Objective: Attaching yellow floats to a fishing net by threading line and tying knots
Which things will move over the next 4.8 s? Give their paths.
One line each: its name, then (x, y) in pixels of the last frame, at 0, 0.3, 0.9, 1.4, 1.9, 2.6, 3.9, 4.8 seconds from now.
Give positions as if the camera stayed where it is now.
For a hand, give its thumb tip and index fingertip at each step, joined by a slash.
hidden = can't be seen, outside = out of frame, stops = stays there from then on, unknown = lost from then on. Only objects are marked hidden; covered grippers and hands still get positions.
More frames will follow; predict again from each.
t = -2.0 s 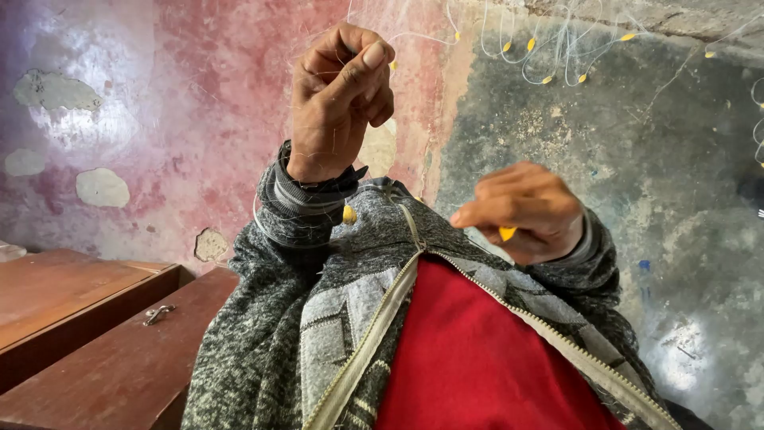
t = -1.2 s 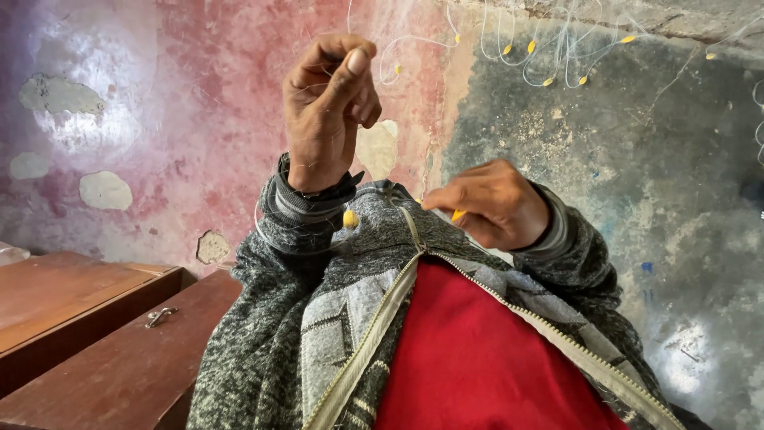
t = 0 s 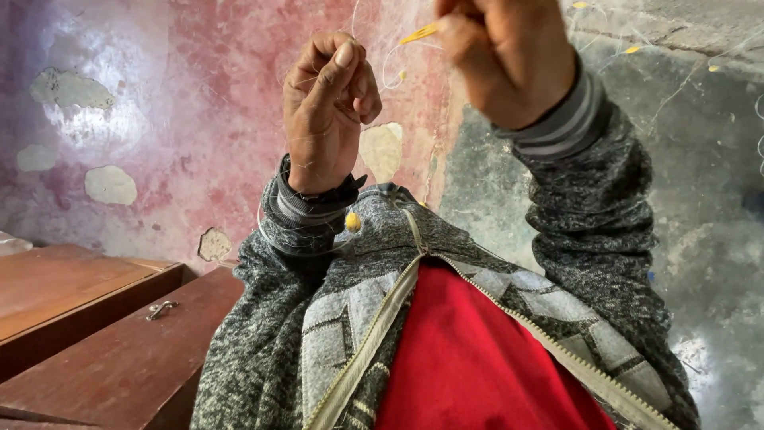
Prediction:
orange netting needle: (421, 33) (378, 41) (382, 42) (379, 60) (359, 52) (545, 129) (365, 74) hidden
white line with yellow floats: (356, 45) (348, 45) (349, 47) (344, 50) (345, 50) (344, 47) (338, 53) (344, 66)
translucent fishing net: (418, 24) (542, 31) (543, 31) (526, 31) (527, 32) (480, 21) (522, 28) (527, 18)
left hand: (348, 53)/(356, 60) (348, 54)/(354, 67) (355, 59)/(363, 69) (355, 61)/(364, 67) (354, 62)/(362, 69) (361, 59)/(368, 67) (361, 66)/(368, 73) (352, 75)/(378, 53)
right hand: (451, 16)/(443, 26) (396, 26)/(384, 33) (396, 22)/(382, 36) (388, 87)/(366, 19) (376, 65)/(348, 26) (535, 128)/(520, 111) (375, 74)/(365, 62) (460, 168)/(452, 151)

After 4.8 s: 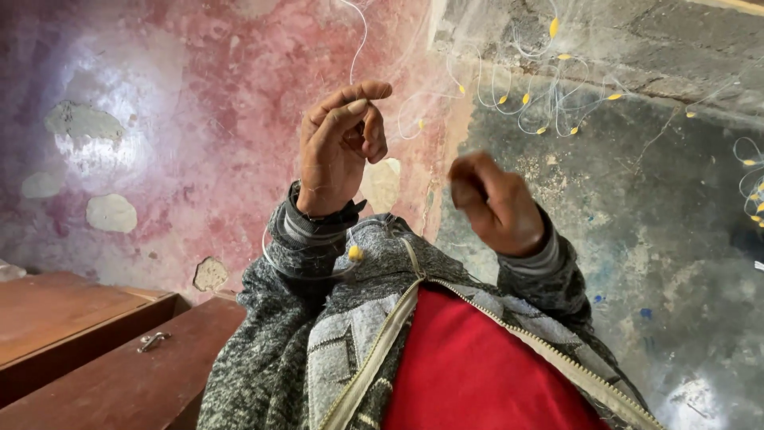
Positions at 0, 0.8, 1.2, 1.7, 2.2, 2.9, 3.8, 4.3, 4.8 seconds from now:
orange netting needle: hidden (515, 253) (459, 198) (400, 142) (492, 134) (477, 181) (480, 97) (474, 92) (490, 97)
translucent fishing net: (513, 60) (496, 68) (492, 66) (496, 65) (503, 51) (498, 61) (516, 57) (522, 55) (528, 43)
left hand: (362, 103)/(385, 85) (373, 97)/(387, 88) (380, 98)/(384, 103) (379, 104)/(376, 114) (368, 101)/(373, 107) (315, 93)/(340, 89) (262, 141)/(343, 117) (234, 162)/(346, 121) (271, 165)/(373, 151)
right hand: (457, 188)/(450, 174) (491, 257)/(476, 244) (405, 125)/(398, 103) (403, 135)/(391, 123) (495, 111)/(472, 83) (478, 154)/(455, 160) (448, 100)/(452, 119) (446, 93)/(449, 114) (464, 90)/(465, 108)

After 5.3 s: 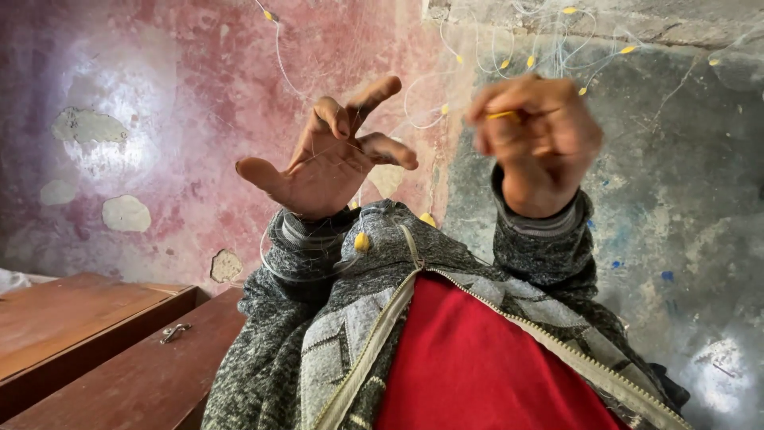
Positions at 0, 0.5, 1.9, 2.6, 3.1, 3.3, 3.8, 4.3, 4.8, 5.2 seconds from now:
orange netting needle: (503, 116) (433, 101) hidden (421, 125) (396, 117) (393, 132) (414, 168) (456, 181) (486, 259) (461, 169)
white line with yellow floats: (334, 115) (345, 112) (337, 110) (359, 127) (351, 133) (354, 132) (346, 131) (343, 129) (333, 127) (338, 115)
translucent fishing net: (507, 36) (508, 31) (493, 32) (514, 46) (500, 48) (500, 48) (501, 58) (500, 63) (482, 59) (479, 61)
left hand: (242, 164)/(348, 140) (236, 164)/(330, 138) (254, 160)/(328, 144) (351, 135)/(337, 130) (347, 139)/(333, 135) (349, 136)/(335, 129) (301, 130)/(302, 128) (302, 121)/(302, 123) (296, 117)/(298, 124) (297, 115)/(294, 125)
right hand: (499, 117)/(496, 111) (420, 97)/(413, 81) (365, 288)/(350, 283) (428, 139)/(412, 125) (385, 115)/(382, 113) (373, 135)/(367, 128) (418, 164)/(407, 161) (455, 193)/(446, 178) (486, 246)/(474, 251) (427, 165)/(428, 144)

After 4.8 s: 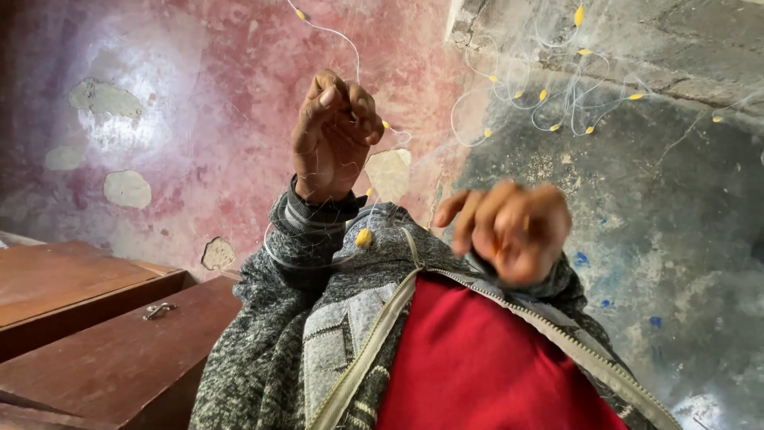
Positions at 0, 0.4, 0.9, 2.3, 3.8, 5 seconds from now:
orange netting needle: (504, 247) (484, 167) hidden (447, 248) (475, 230) hidden
white line with yellow floats: (369, 110) (375, 100) (375, 114) (382, 128) (388, 124) (381, 124)
translucent fishing net: (519, 62) (515, 64) (524, 69) (530, 90) (531, 88) (522, 88)
left hand: (336, 95)/(335, 103) (336, 94)/(332, 103) (341, 101)/(342, 114) (366, 132)/(367, 139) (357, 125)/(355, 136) (354, 151)/(343, 142)
right hand: (506, 233)/(492, 240) (451, 160)/(454, 140) (442, 212)/(426, 207) (445, 253)/(426, 239) (465, 232)/(448, 225) (434, 236)/(417, 229)

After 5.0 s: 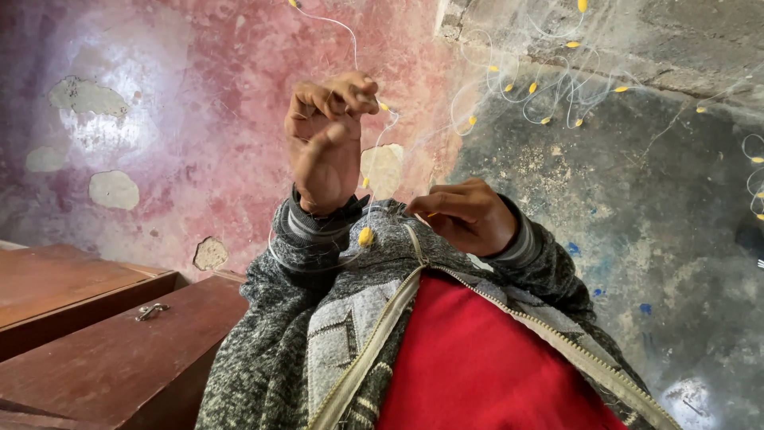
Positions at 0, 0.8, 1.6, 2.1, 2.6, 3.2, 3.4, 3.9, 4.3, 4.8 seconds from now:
orange netting needle: hidden (426, 215) (414, 257) (416, 262) (410, 254) (430, 246) (438, 243) (461, 235) (457, 52) (414, 48)
white line with yellow floats: (370, 98) (363, 87) (372, 96) (374, 100) (368, 96) (350, 94) (348, 97) (363, 99) (365, 92) (359, 74)
translucent fishing net: (511, 57) (511, 38) (501, 34) (509, 37) (506, 34) (491, 35) (484, 36) (504, 43) (451, 87) (543, 8)
left hand: (344, 126)/(332, 117) (343, 116)/(318, 102) (370, 144)/(347, 139) (377, 151)/(353, 146) (400, 159)/(354, 152) (383, 136)/(338, 142) (390, 151)/(346, 151) (395, 124)/(364, 142) (364, 100)/(338, 104) (365, 87)/(338, 94)
right hand: (427, 216)/(409, 209) (423, 215)/(400, 209) (422, 256)/(383, 250) (420, 260)/(386, 256) (410, 253)/(383, 251) (424, 225)/(410, 227) (421, 232)/(403, 238) (447, 246)/(416, 233) (486, 27)/(460, 33) (423, 51)/(400, 25)

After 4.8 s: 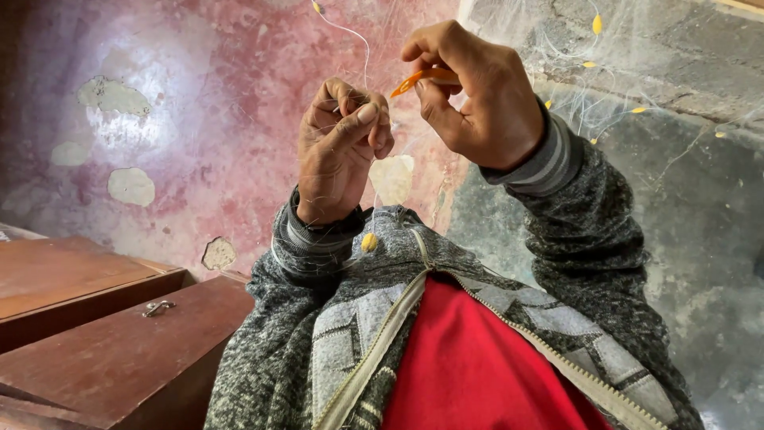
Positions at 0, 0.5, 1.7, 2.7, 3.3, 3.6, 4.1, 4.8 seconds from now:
orange netting needle: (423, 79) (658, 29) (421, 56) (410, 84) (411, 71) (412, 65) (407, 77) (407, 82)
white line with yellow floats: (369, 100) (366, 93) (361, 88) stops
translucent fishing net: (549, 48) (486, 44) (552, 57) (549, 56) (539, 27) (558, 54) (548, 50) (547, 52)
left hand: (374, 113)/(348, 118) (364, 103)/(340, 108) (374, 97)/(350, 103) (383, 97)/(359, 102) (375, 94)/(351, 99) (377, 94)/(353, 99) stops
right hand: (431, 81)/(410, 57) (591, 82)/(560, 69) (443, 53)/(434, 48) (422, 83)/(412, 71) (435, 80)/(424, 87) (431, 43)/(415, 51) (421, 66)/(406, 68) (420, 70)/(407, 75)

